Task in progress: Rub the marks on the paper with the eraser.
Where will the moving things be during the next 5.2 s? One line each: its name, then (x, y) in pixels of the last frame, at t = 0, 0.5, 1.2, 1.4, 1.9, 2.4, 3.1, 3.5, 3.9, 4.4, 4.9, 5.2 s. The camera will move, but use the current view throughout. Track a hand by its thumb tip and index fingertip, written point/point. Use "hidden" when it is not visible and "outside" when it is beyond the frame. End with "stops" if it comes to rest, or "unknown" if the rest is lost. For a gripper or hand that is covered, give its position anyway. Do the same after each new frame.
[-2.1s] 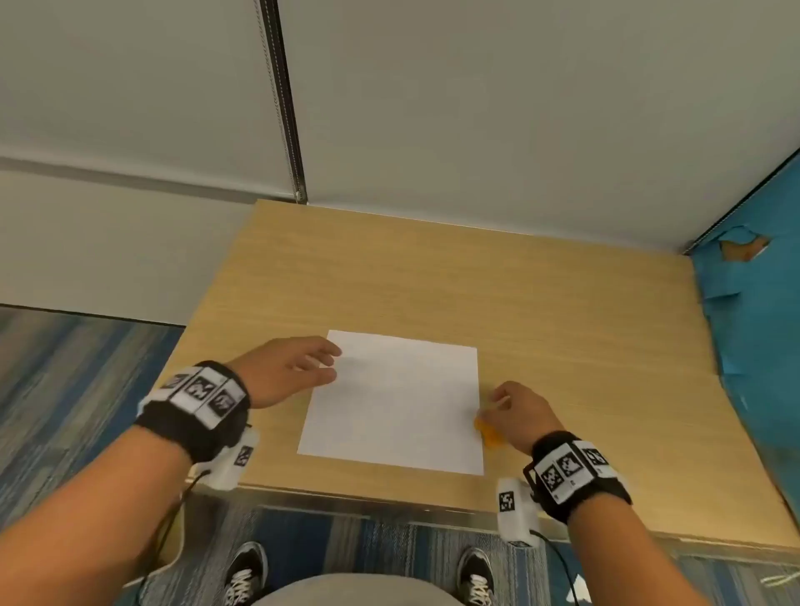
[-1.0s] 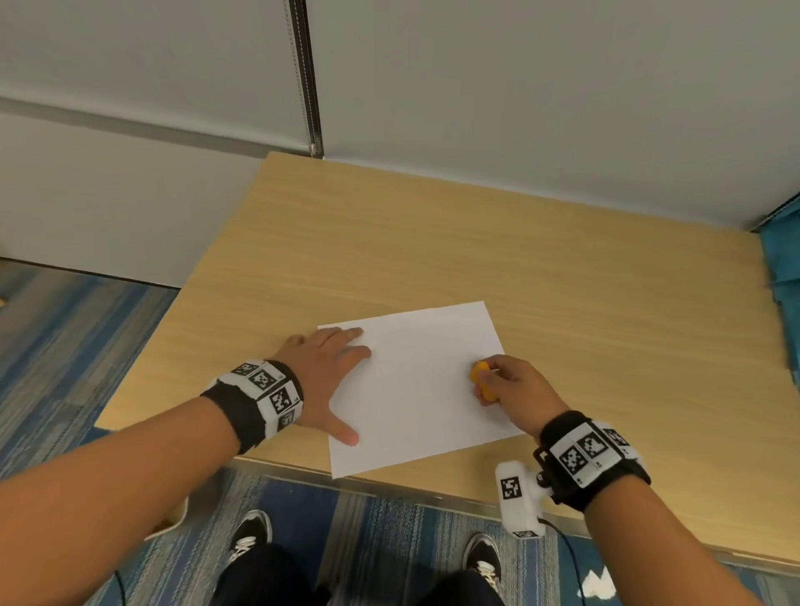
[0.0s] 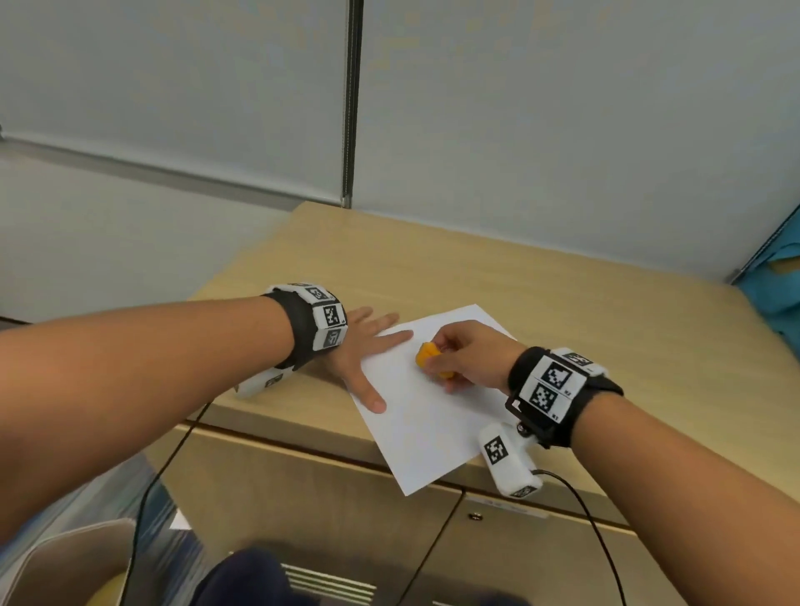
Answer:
white sheet of paper: (444, 390) (442, 393) (442, 393) (442, 393) (442, 393) (434, 392) (429, 406) (422, 408) (422, 408) (422, 408) (437, 402) (448, 411)
orange eraser: (431, 359) (401, 349) (404, 346) (392, 371) (405, 340) (449, 335) (440, 360) (394, 367) (404, 341) (388, 370) (455, 355) (457, 353)
left hand: (378, 410)/(408, 326) (380, 413)/(408, 333) (381, 413)/(408, 330) (380, 413)/(406, 333) (380, 413)/(407, 330) (382, 412)/(407, 325) (384, 398)/(420, 314) (380, 407)/(418, 319) (377, 407)/(419, 328) (373, 407)/(419, 322) (392, 413)/(406, 313) (390, 416)/(375, 341)
right hand: (421, 362)/(435, 359) (394, 348)/(419, 350) (398, 345)/(419, 346) (388, 377)/(407, 371) (399, 346)/(418, 344) (445, 328)/(463, 334) (436, 361)/(448, 359) (387, 369)/(402, 366) (394, 345)/(408, 350) (381, 379)/(407, 380) (457, 343)/(476, 354) (455, 351)/(480, 360)

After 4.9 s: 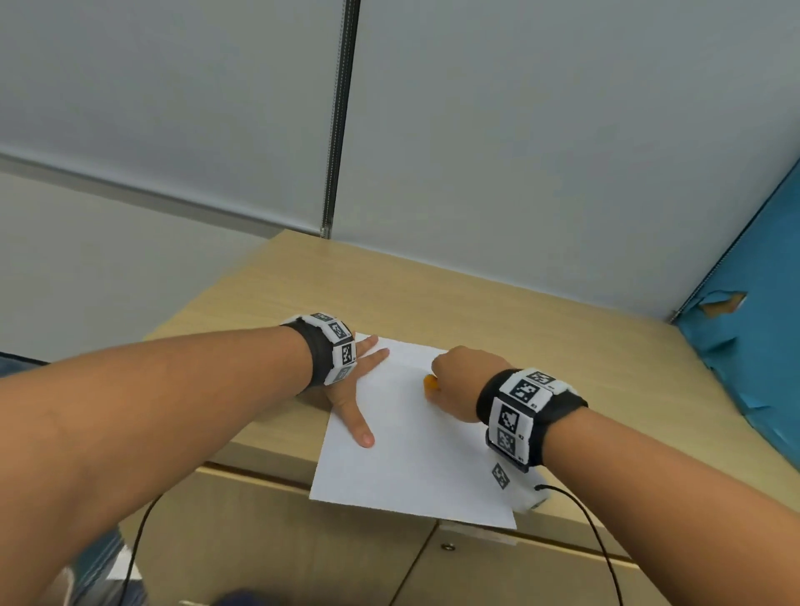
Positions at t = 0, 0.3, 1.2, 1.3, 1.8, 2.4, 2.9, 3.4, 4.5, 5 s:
orange eraser: (431, 385) (434, 384) (361, 391) (366, 388) (385, 361) (449, 396) (376, 415) (387, 377) (436, 392) (385, 399)
left hand: (371, 442)/(385, 343) (369, 445)/(354, 370) (355, 436)/(386, 356) (355, 437)/(386, 356) (355, 438)/(386, 349) (364, 452)/(355, 378) (361, 449)/(393, 360) (360, 448)/(393, 361) (367, 444)/(374, 369) (372, 447)/(395, 355)
right hand: (434, 373)/(452, 385) (431, 381)/(455, 391) (354, 391)/(372, 400) (357, 389)/(375, 397) (382, 360)/(405, 370) (444, 398)/(467, 405) (369, 421)/(396, 422) (380, 380)/(405, 386) (434, 387)/(459, 400) (378, 399)/(402, 406)

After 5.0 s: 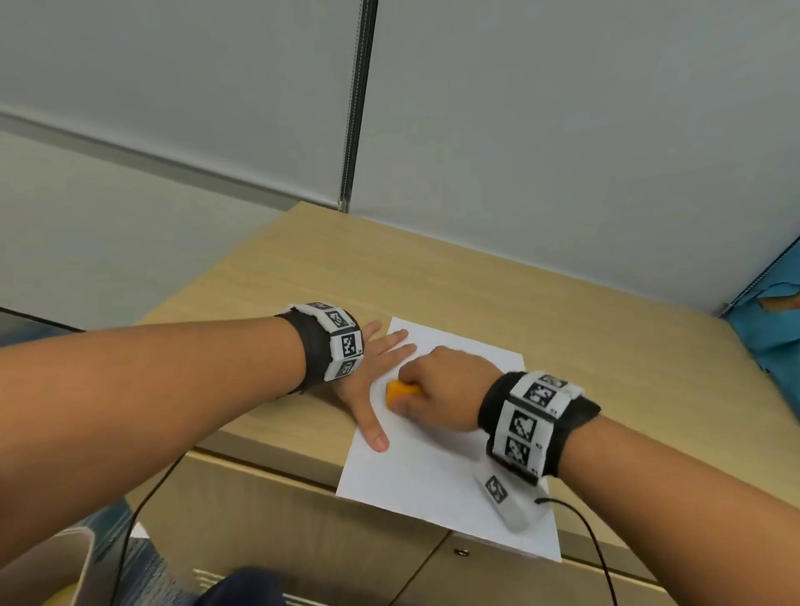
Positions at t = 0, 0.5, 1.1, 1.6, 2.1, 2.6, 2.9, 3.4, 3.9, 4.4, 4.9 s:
white sheet of paper: (450, 432) (450, 432) (462, 432) (463, 437) (463, 437) (463, 437) (463, 437) (461, 440) (467, 433) stops
orange eraser: (400, 392) (434, 349) (442, 391) (407, 355) (392, 391) (400, 367) (448, 349) (489, 402) (434, 376) (401, 383) (429, 346)
left hand: (383, 445)/(413, 342) (378, 443)/(411, 340) (387, 431)/(402, 332) (385, 438)/(415, 343) (384, 437)/(412, 337) (383, 439)/(413, 342) (387, 440)/(409, 337) (401, 375)/(388, 341) (386, 421)/(422, 344) (378, 428)/(419, 342) (380, 429)/(420, 339)
right hand: (393, 392)/(419, 401) (427, 346)/(451, 360) (433, 398)/(465, 401) (397, 355)/(414, 363) (384, 395)/(415, 399) (395, 369)/(423, 375) (444, 347)/(467, 364) (488, 395)/(518, 416) (427, 379)/(452, 388) (394, 388)/(426, 393) (420, 351)/(445, 362)

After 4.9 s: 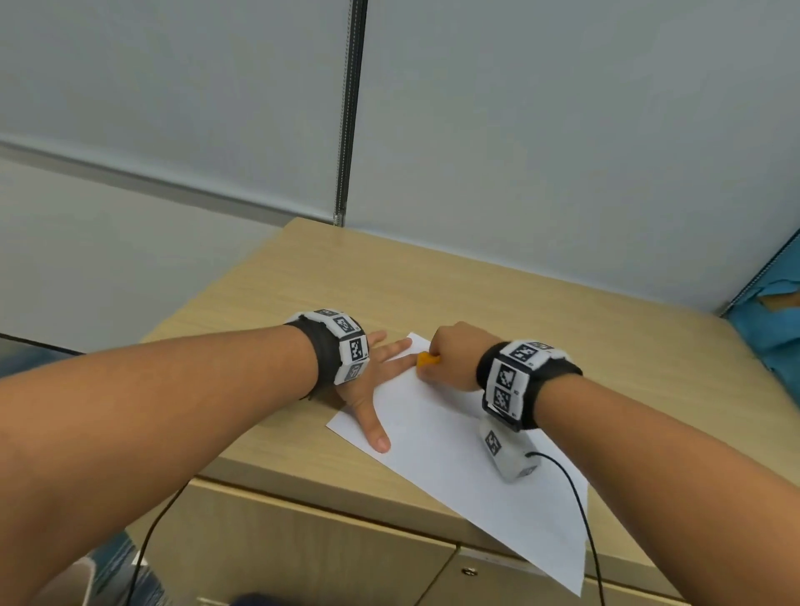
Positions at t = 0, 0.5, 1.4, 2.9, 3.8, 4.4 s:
white sheet of paper: (465, 446) (463, 436) (459, 451) (441, 444) stops
orange eraser: (428, 360) (499, 414) (449, 368) (464, 395) (413, 414) (417, 417)
left hand: (381, 448)/(419, 353) (394, 461)/(406, 361) (388, 457)/(436, 364) (395, 449)/(445, 363) stops
right hand: (419, 365)/(445, 375) (497, 412)/(519, 431) (443, 365)/(464, 378) (458, 393)/(483, 404) (405, 419)/(434, 429) (410, 418)/(439, 430)

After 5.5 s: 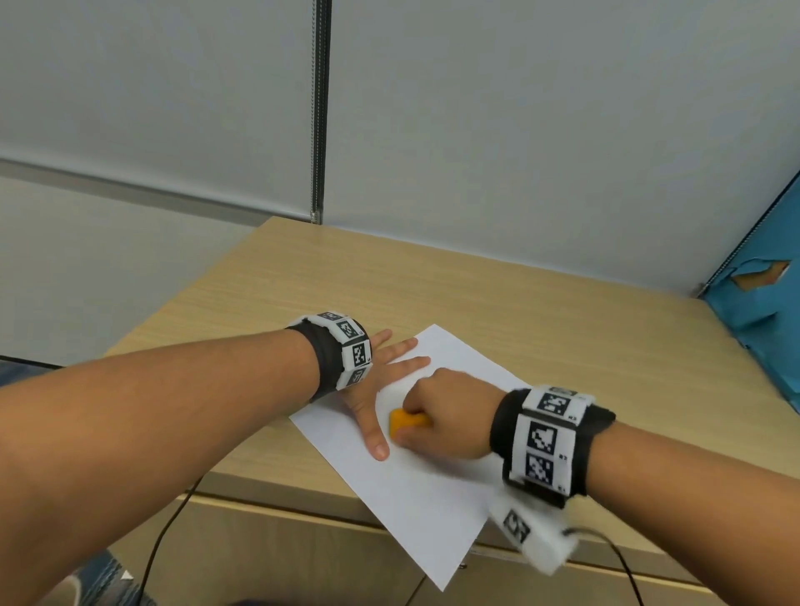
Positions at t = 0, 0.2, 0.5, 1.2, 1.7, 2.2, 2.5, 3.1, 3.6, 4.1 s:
white sheet of paper: (424, 444) (424, 444) (422, 436) (449, 451) stops
orange eraser: (406, 422) (429, 379) (451, 371) (472, 397) (398, 395) (417, 366) (421, 362) (414, 379) (418, 367) (399, 416)
left hand: (376, 455)/(423, 355) (376, 452)/(422, 355) (382, 451)/(423, 352) (395, 465)/(380, 376) (393, 452)/(422, 363) (393, 454)/(422, 356) (392, 452)/(421, 355) (392, 455)/(423, 354) stops
right hand: (396, 425)/(435, 436) (423, 377)/(449, 388) (443, 366)/(470, 379) (465, 394)/(496, 408) (395, 396)/(408, 401) (411, 367)/(428, 375) (418, 361)/(436, 372) (410, 379)/(429, 391) (414, 367)/(431, 375) (391, 422)/(421, 433)

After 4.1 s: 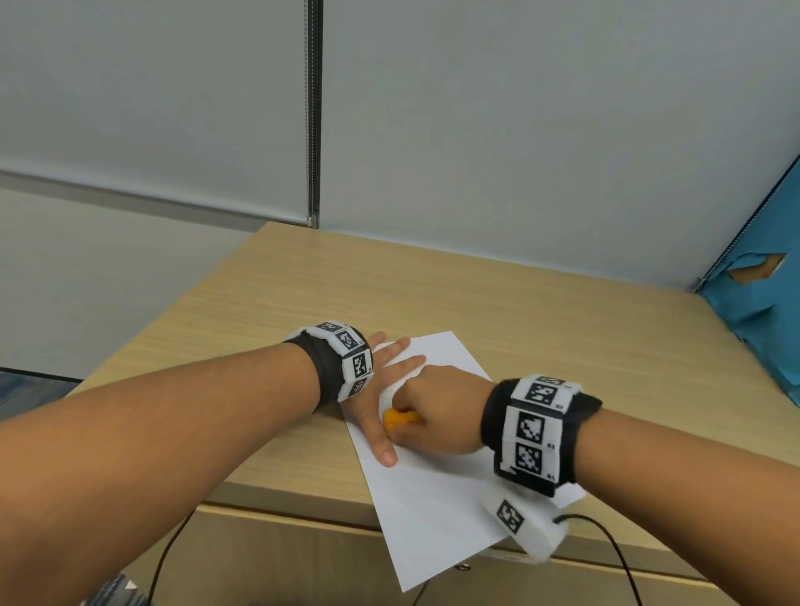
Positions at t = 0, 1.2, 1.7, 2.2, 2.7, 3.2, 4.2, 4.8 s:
white sheet of paper: (450, 451) (450, 451) (450, 451) (450, 451) (450, 451) (428, 435) (429, 425) (429, 425)
orange eraser: (399, 419) (413, 370) (411, 388) (397, 417) (444, 403) (459, 398) (394, 378) (381, 404)
left hand: (388, 460)/(420, 354) (390, 463)/(423, 356) (390, 461)/(420, 353) (390, 460)/(419, 354) (395, 459)/(417, 347) (402, 463)/(356, 395) (381, 458)/(410, 356) (382, 457)/(409, 351)
right hand: (392, 425)/(422, 435) (408, 376)/(428, 387) (407, 385)/(427, 398) (389, 424)/(414, 431) (433, 408)/(465, 417) (455, 404)/(468, 408) (390, 381)/(403, 386) (382, 408)/(394, 405)

